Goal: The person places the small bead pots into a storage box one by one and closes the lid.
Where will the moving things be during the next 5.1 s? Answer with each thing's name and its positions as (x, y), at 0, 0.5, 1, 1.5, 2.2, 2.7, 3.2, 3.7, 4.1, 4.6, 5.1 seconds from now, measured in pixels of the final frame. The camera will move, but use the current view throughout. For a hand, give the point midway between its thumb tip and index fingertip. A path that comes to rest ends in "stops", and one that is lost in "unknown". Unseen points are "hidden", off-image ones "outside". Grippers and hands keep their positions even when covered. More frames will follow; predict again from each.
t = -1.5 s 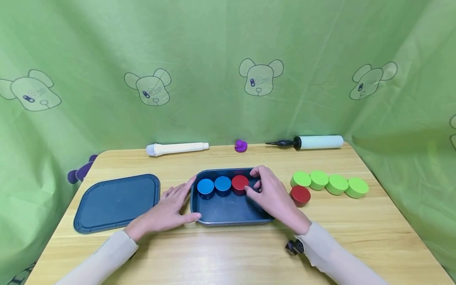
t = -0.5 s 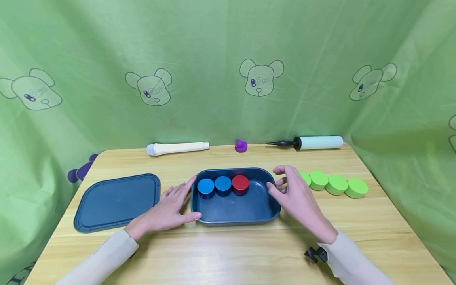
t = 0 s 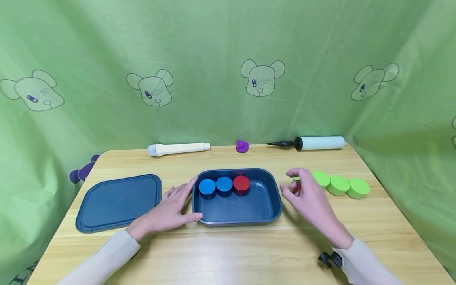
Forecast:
red round bead pot: (302, 195) (302, 195) (301, 196) (301, 197) (300, 199) (298, 195) (295, 187) (285, 182) (277, 183) (265, 186) (261, 189)
right hand: (294, 180) (308, 186) (306, 194) (306, 194) (306, 195) (305, 192) (303, 186) (294, 184) (286, 186) (275, 187) (273, 191)

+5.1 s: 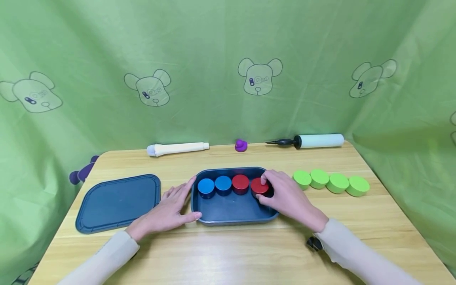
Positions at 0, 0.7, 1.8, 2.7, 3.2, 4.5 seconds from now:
right hand: (271, 190) (270, 189) (272, 180) (300, 174) (326, 170) (368, 178)

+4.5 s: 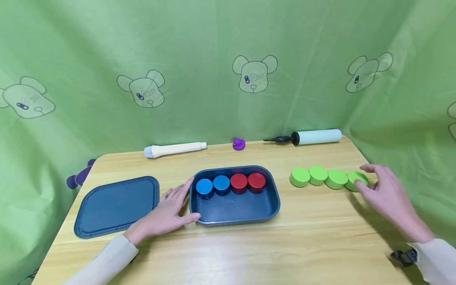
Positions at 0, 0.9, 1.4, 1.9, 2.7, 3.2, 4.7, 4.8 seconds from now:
lime green round bead pot: (357, 180) (356, 181) (361, 181) (369, 177) (352, 174) (329, 176) (257, 178) (251, 180)
right hand: (366, 173) (364, 179) (372, 178) (378, 173) (359, 171) (337, 173) (266, 178) (260, 180)

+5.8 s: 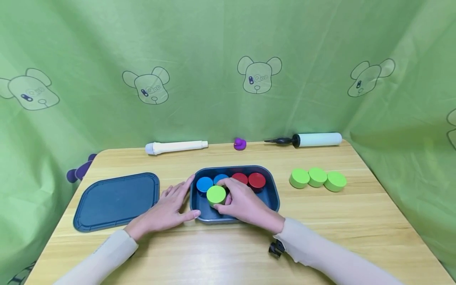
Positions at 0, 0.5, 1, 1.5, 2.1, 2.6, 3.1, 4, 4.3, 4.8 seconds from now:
lime green round bead pot: (216, 196) (210, 202) (204, 203) stops
right hand: (226, 196) (221, 200) (220, 201) (219, 201) (221, 199) (230, 197) (246, 191) (294, 178) (308, 174) (330, 172)

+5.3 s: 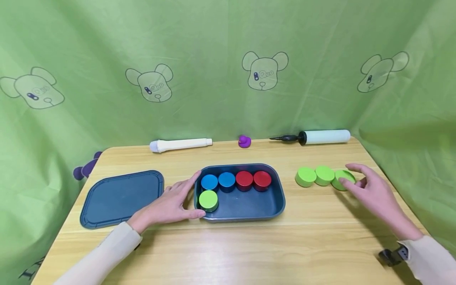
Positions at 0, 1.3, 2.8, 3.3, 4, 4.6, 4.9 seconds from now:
lime green round bead pot: (343, 180) (349, 179) (308, 175) (280, 182) (241, 193) (227, 199) (225, 199)
right hand: (352, 171) (359, 179) (318, 174) (290, 181) (254, 194) (241, 200) (240, 201)

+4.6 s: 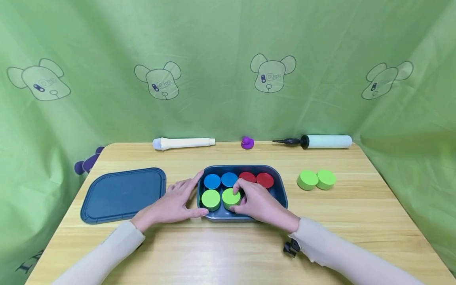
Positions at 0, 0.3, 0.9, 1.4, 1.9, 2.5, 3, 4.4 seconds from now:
right hand: (244, 201) (243, 202) (244, 201) (248, 198) (254, 195) (272, 187) (293, 179) (335, 176)

